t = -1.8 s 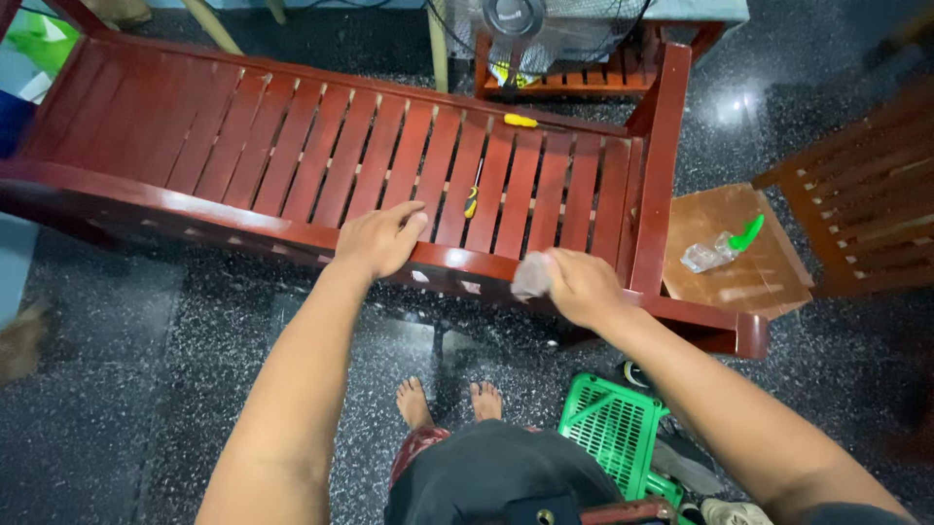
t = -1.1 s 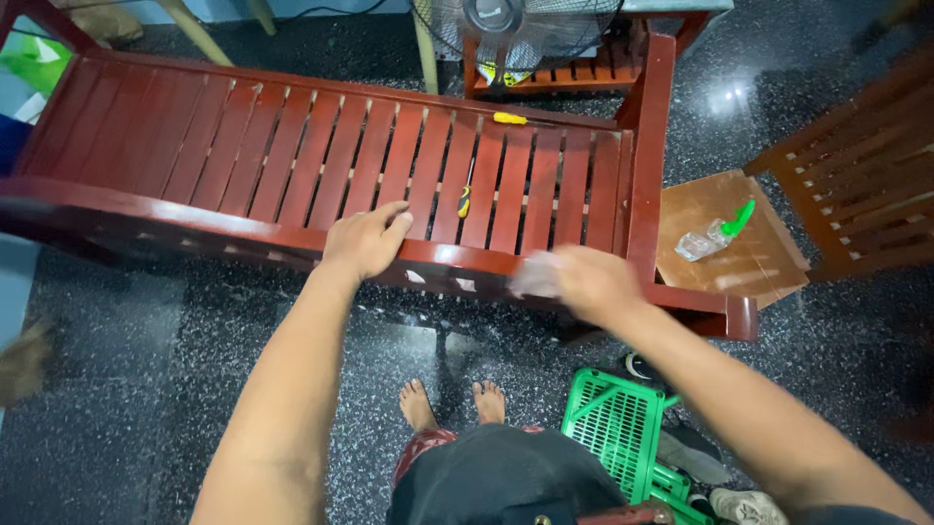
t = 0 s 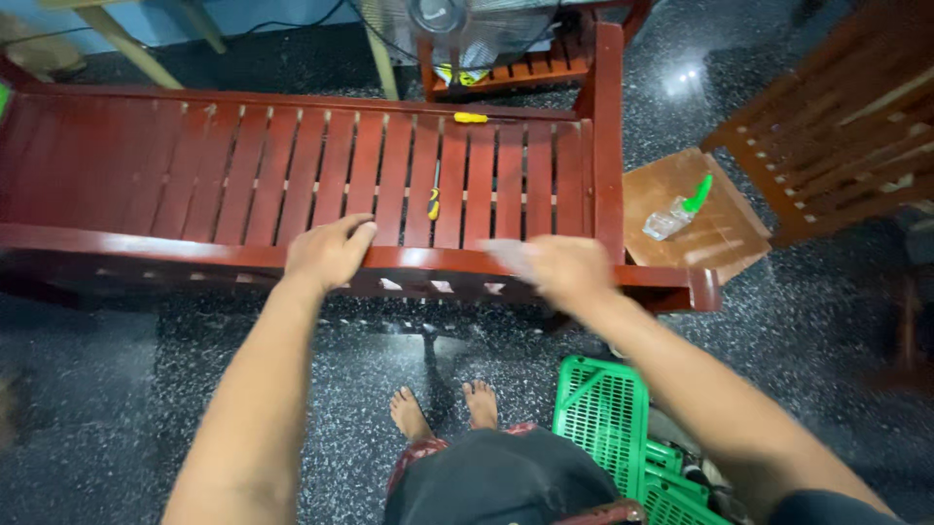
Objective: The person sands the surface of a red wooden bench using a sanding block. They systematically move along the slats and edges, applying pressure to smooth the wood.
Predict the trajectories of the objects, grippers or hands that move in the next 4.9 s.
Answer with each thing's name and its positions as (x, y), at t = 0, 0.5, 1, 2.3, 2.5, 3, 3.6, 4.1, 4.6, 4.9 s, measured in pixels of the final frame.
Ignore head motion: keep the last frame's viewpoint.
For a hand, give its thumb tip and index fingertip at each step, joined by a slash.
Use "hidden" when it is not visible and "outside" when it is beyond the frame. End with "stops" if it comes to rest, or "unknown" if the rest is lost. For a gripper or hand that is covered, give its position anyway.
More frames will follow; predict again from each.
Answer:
small grey folded sandpaper: (509, 257) (595, 255) (365, 248) (254, 270) (239, 271) (17, 267) (141, 259) (6, 269) outside outside
left hand: (372, 228)/(367, 218) (368, 222)/(364, 212) (363, 227)/(361, 216) (42, 272)/outside (30, 277)/outside outside outside outside (20, 316)/(0, 313) (1, 297)/outside
right hand: (526, 252)/(526, 260) (597, 255)/(618, 266) (363, 252)/(381, 253) (256, 281)/(262, 268) (238, 283)/(248, 266) (6, 280)/(47, 261) (137, 271)/(166, 269) outside/(26, 261) outside (1, 279)/outside

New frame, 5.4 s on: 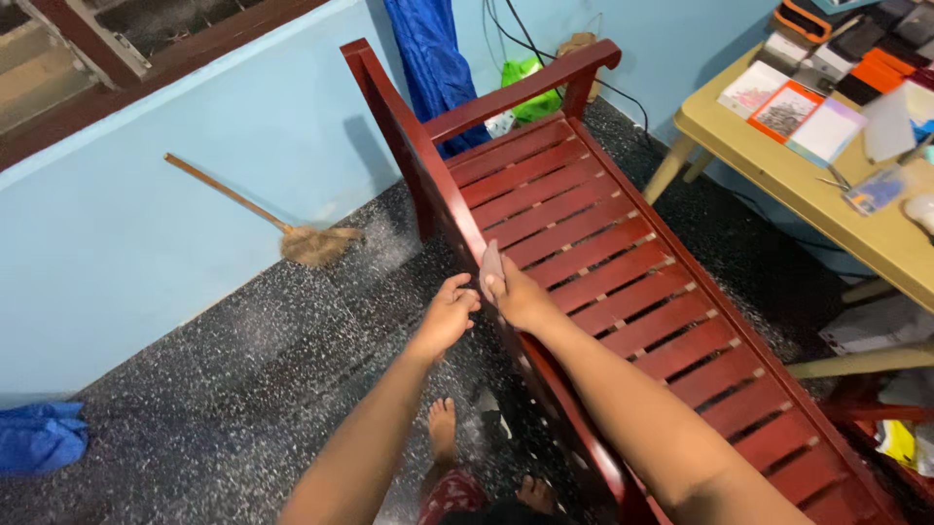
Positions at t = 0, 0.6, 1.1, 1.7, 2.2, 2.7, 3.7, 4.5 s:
small grey folded sandpaper: (490, 267) (448, 168) (495, 288) (449, 177) (410, 142) (382, 91) (547, 350) (491, 313)
left hand: (472, 293)/(470, 277) (441, 248)/(444, 236) (448, 214)/(449, 209) (448, 225)/(438, 177) (417, 179)/(413, 149) (414, 188)/(416, 159) (472, 178)/(457, 145) (457, 177)/(430, 149)
right hand: (491, 277)/(502, 250) (444, 170)/(454, 176) (500, 299)/(514, 278) (459, 187)/(458, 153) (415, 138)/(433, 119) (384, 84)/(400, 82) (547, 350)/(538, 363) (498, 329)/(496, 301)

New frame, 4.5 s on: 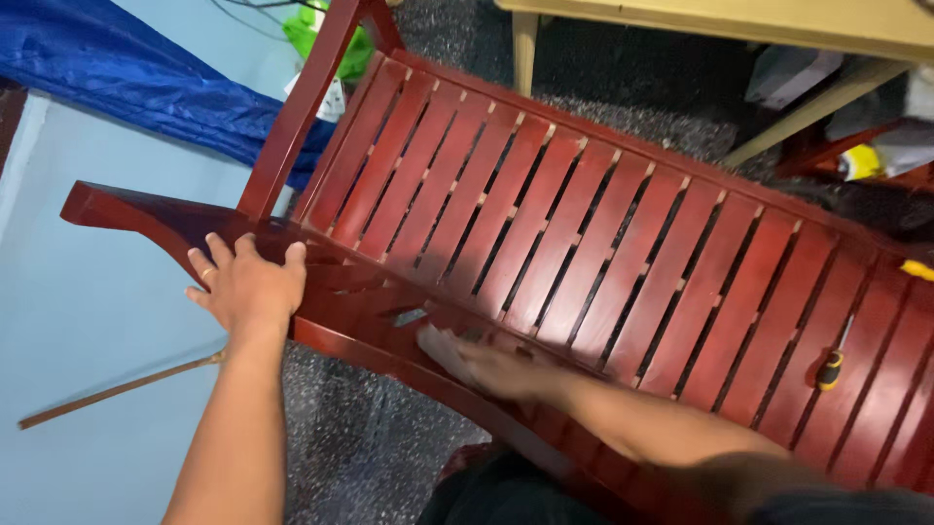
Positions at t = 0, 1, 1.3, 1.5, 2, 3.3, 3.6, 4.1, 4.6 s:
small grey folded sandpaper: (441, 349) (452, 350) (456, 364) (482, 369) (542, 397) (504, 385) (512, 352) (474, 340) (474, 346)
left hand: (299, 250)/(246, 238) (304, 285)/(256, 264) (318, 272)/(273, 255) (352, 251)/(313, 219) (501, 284)/(485, 246) (440, 322)/(420, 313) (427, 324)/(414, 315) (426, 322)/(414, 312) (432, 328)/(418, 318)
right hand: (458, 364)/(438, 330) (462, 365)/(440, 348) (480, 386)/(464, 375) (514, 386)/(486, 357) (569, 412)/(545, 394) (535, 408)/(507, 385) (517, 359)/(502, 340) (469, 344)/(475, 354) (471, 352)/(476, 348)

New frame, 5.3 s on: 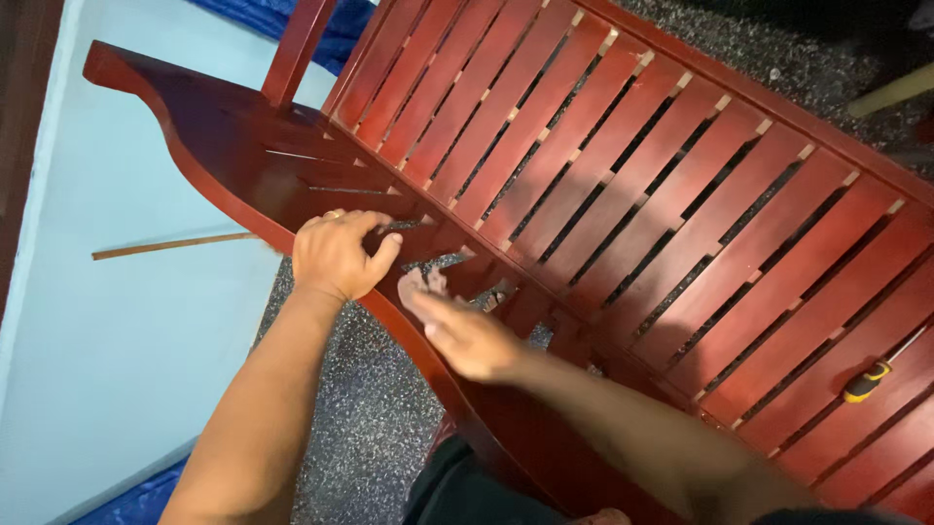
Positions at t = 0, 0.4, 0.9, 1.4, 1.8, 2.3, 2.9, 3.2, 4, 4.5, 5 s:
small grey folded sandpaper: (419, 289) (394, 295) (426, 295) (437, 302) (447, 305) (459, 310) (469, 316) (480, 308) (506, 293) (458, 338) (485, 356)
right hand: (433, 327)/(414, 288) (427, 322)/(405, 301) (455, 334)/(432, 306) (445, 314)/(430, 289) (453, 304)/(459, 313) (454, 306)/(470, 328) (483, 325)/(476, 330) (480, 311)/(476, 320) (511, 299)/(511, 303) (485, 364)/(460, 348) (514, 391)/(483, 353)

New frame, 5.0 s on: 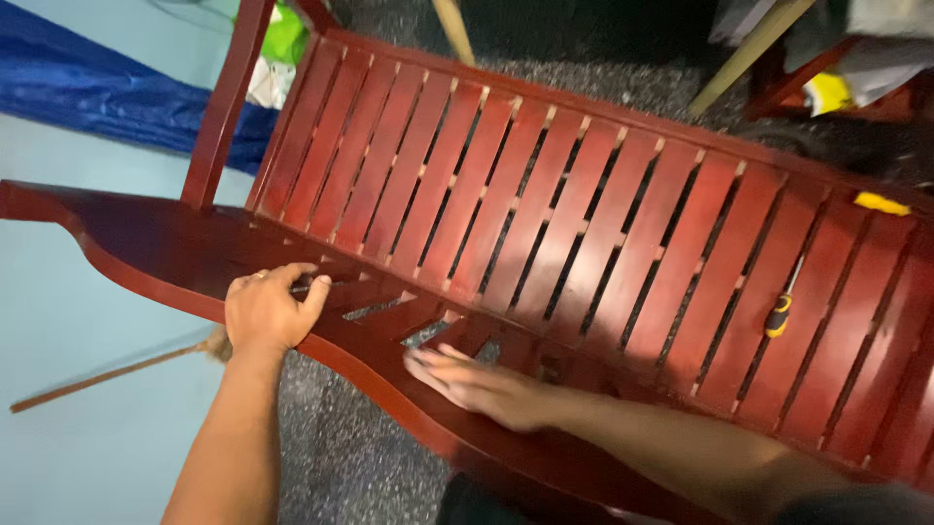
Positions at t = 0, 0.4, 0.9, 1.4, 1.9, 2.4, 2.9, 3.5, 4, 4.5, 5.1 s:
small grey folded sandpaper: (425, 367) (427, 371) (436, 410) (464, 412) (455, 354) (429, 366) (427, 337) (447, 387) (418, 340) (538, 407) (584, 400)
left hand: (324, 279)/(310, 271) (339, 267)/(325, 259) (351, 284)/(363, 267) (346, 287)/(351, 282) (355, 285)/(360, 282) (352, 282)/(356, 283) (359, 272)/(336, 269) (362, 274)/(352, 265) (393, 276)/(376, 257) (485, 339)/(463, 287) (572, 441)/(585, 377)
right hand: (456, 391)/(424, 367) (471, 403)/(437, 377) (465, 450)/(430, 400) (501, 434)/(467, 417) (474, 368)/(454, 357) (444, 373)/(423, 356) (438, 342)/(418, 326) (481, 428)/(449, 375) (415, 357)/(411, 335) (549, 425)/(541, 397) (592, 412)/(589, 393)

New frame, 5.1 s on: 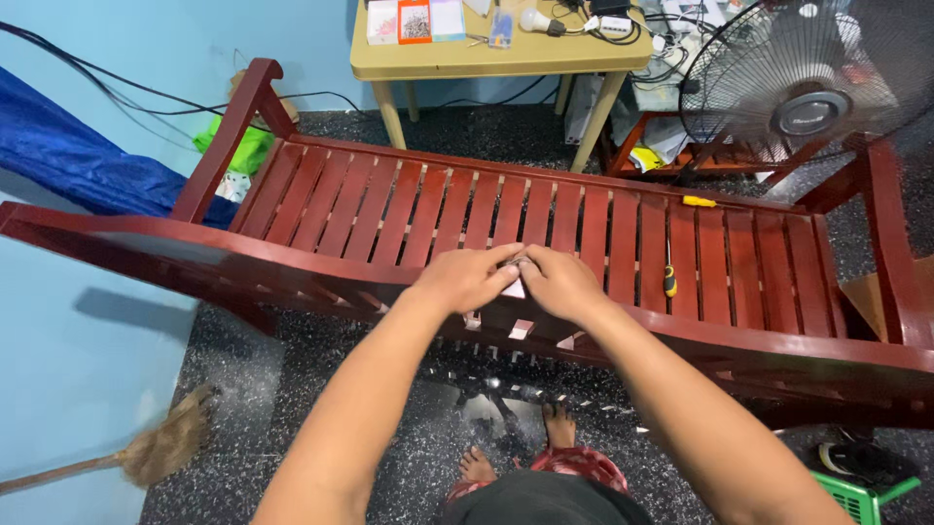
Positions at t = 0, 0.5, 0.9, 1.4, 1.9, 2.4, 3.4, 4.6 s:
small grey folded sandpaper: (517, 264) (649, 295) (480, 273) (542, 332) (470, 315) (480, 318) (440, 291) (447, 296)
left hand: (512, 275)/(515, 249) (342, 257)/(313, 239) (451, 258)/(446, 264) (445, 260)/(441, 267) (438, 258)/(438, 263) (439, 261)/(437, 264) (433, 262)/(435, 261) (431, 266)/(437, 255)
right hand: (522, 264)/(520, 264) (656, 292)/(656, 290) (489, 300)/(482, 278) (552, 322)/(557, 280) (480, 315)/(486, 271) (480, 284)/(493, 285) (453, 265)/(467, 274) (451, 301)/(450, 272)

